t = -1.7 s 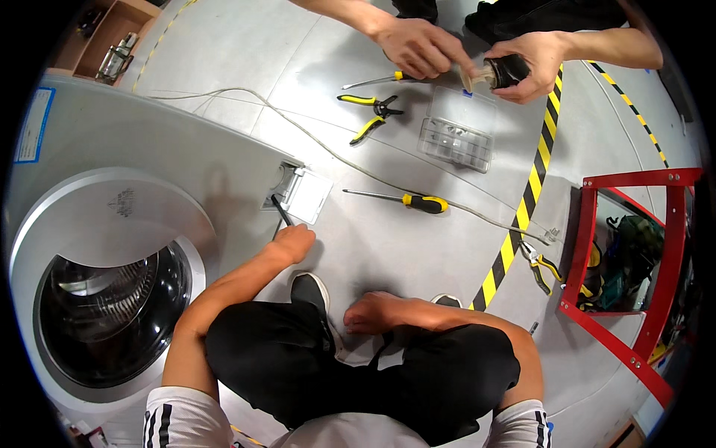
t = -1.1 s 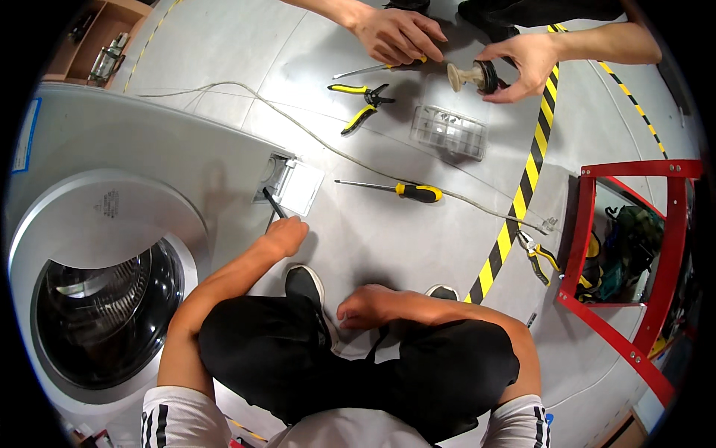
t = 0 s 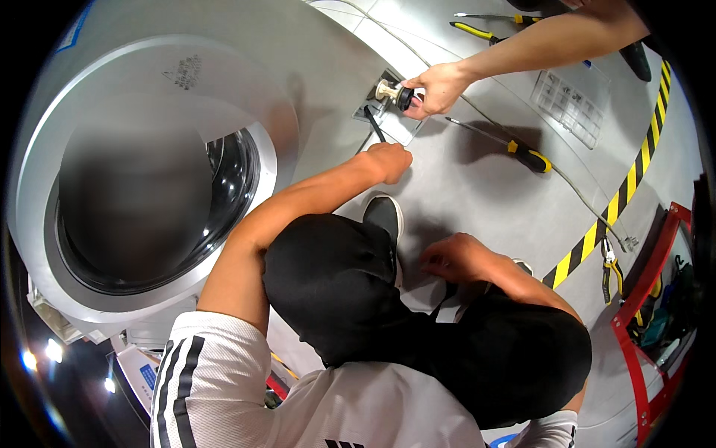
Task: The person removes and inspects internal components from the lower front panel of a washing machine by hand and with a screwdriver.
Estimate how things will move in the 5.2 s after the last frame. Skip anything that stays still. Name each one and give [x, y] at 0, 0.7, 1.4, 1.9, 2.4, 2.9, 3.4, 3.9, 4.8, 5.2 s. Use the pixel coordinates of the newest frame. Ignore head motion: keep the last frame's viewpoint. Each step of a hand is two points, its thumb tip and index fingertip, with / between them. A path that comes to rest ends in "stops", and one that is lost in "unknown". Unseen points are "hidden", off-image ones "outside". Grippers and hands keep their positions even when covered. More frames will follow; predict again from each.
drain pump filter with black cap: [397, 95] [397, 95] [397, 95] [397, 95] [397, 95] [397, 95] [397, 95] [378, 88] stops
right hand: [431, 270]/[427, 262] [428, 269]/[428, 262] [428, 269]/[427, 260] [430, 269]/[429, 259] [432, 266]/[430, 258] [467, 176]/[465, 169] [398, 100]/[397, 92] [387, 102]/[387, 97] [381, 96]/[384, 96] [380, 93]/[375, 97]

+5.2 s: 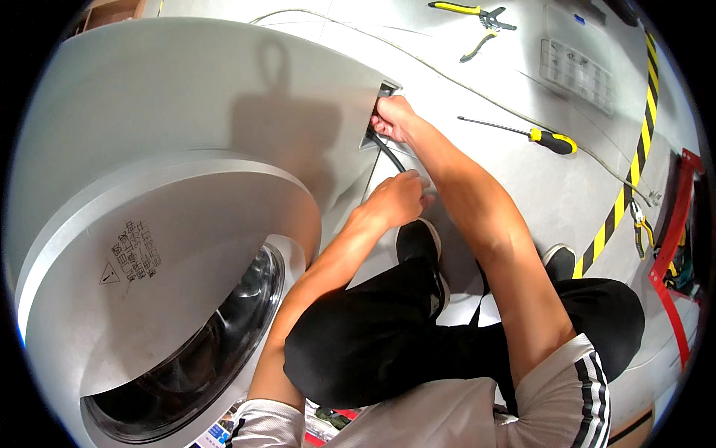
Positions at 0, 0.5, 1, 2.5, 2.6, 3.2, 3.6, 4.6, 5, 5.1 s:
small black hose plug: hidden hidden hidden hidden hidden [416, 167] [413, 149] [414, 169] [427, 180] [430, 183]
left hand: [428, 200]/[423, 189] [426, 200]/[424, 187] [425, 200]/[422, 189] [426, 200]/[424, 185] [426, 198]/[424, 183] [422, 176]/[419, 159] [413, 158]/[401, 143] [397, 149]/[419, 150] [393, 147]/[413, 156] [392, 146]/[412, 154]
right hand: [370, 104]/[366, 110] [376, 105]/[377, 108] [371, 106]/[374, 103] [371, 106]/[376, 108] [370, 106]/[375, 107] [405, 95]/[406, 92] [475, 86]/[475, 83] [412, 171]/[414, 189] stops

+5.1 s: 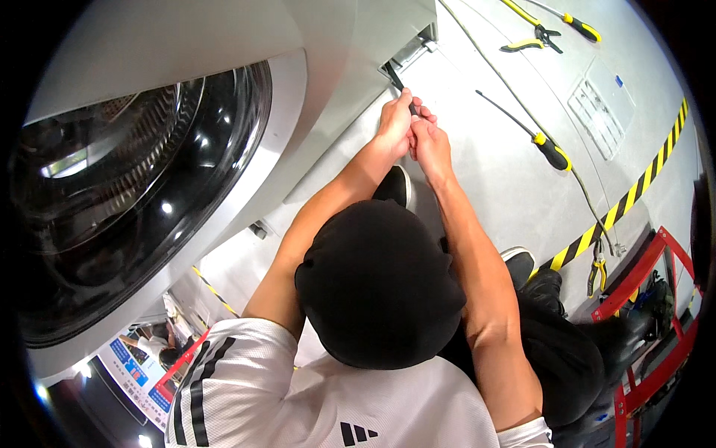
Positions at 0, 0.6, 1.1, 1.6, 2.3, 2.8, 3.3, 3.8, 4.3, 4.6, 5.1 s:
small black hose plug: [426, 136] [439, 160] [447, 121] [449, 122] [434, 109] [428, 107] [427, 109] [428, 110] [430, 112] [430, 111] [431, 118]
right hand: [415, 117]/[411, 137] [435, 166]/[419, 169] [443, 128]/[435, 119] [443, 125]/[437, 125] [432, 115]/[422, 116] [430, 113]/[420, 114] [434, 113]/[431, 114] [434, 114]/[433, 113] [434, 117]/[434, 116] stops

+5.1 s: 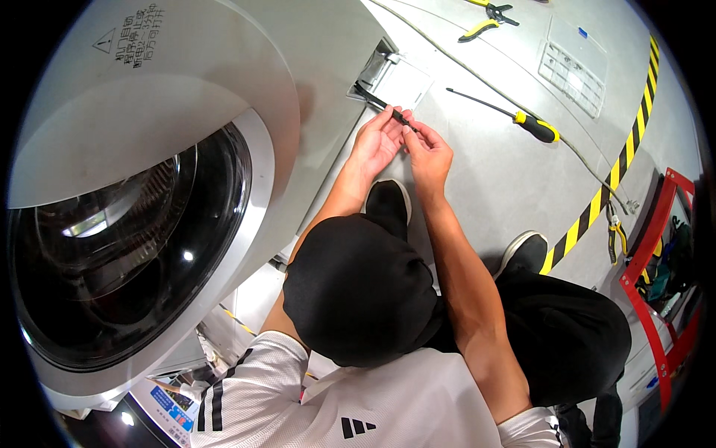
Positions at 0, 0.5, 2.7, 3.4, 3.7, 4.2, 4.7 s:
right hand: [408, 128]/[410, 123] [407, 128]/[404, 122] [405, 131]/[404, 133] [408, 130]/[404, 127] [403, 133]/[400, 133] stops

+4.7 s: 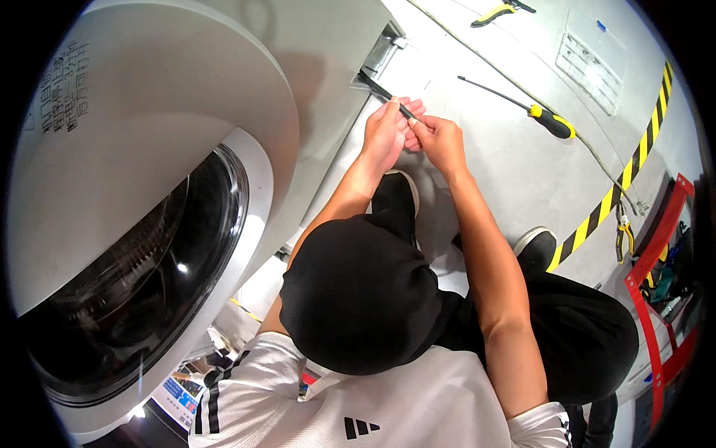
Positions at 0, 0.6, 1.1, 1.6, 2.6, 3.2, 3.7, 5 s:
black rubber drain hose: [384, 94] [389, 92] [383, 90] [383, 92] [361, 90] [357, 92] [367, 91] [360, 89]
small black hose plug: [414, 120] [418, 108] [412, 112] [406, 115] [380, 113] hidden hidden hidden
yellow and black screwdriver: [535, 111] [535, 111] [535, 111] [521, 102] [449, 129] [439, 131] [432, 128] [515, 113]
left hand: [394, 97]/[409, 99] [391, 101]/[393, 96] [385, 87]/[398, 90] [395, 96]/[392, 88] [372, 94]/[368, 84] [369, 96]/[368, 87] [377, 95]/[377, 88] [364, 94]/[367, 85]
right hand: [412, 121]/[408, 124] [419, 109]/[416, 104] [402, 99]/[398, 93] [515, 94]/[521, 87] [449, 139]/[449, 128] [437, 142]/[436, 129] [431, 138]/[433, 130] [520, 126]/[520, 109]

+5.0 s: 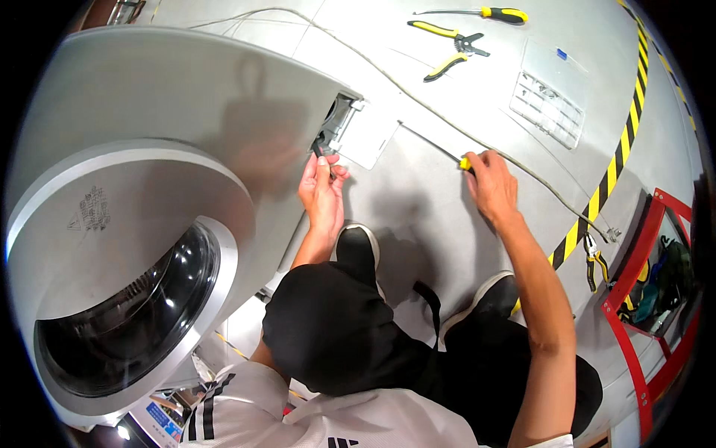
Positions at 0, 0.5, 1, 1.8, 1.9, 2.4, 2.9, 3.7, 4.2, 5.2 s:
yellow and black screwdriver: [487, 12] [487, 12] [463, 58] [405, 165] [403, 167] [396, 170] [383, 179] [400, 175] [397, 175] [390, 177]
left hand: [321, 158]/[325, 149] [318, 169]/[322, 158] [328, 157]/[328, 142] [319, 162]/[318, 149] [318, 163]/[318, 149] [320, 162]/[320, 148] [322, 153]/[325, 141] [310, 152]/[315, 144] [305, 166]/[312, 157] [313, 162]/[317, 151]
right hand: [472, 174]/[471, 158] [514, 34]/[504, 12] unknown

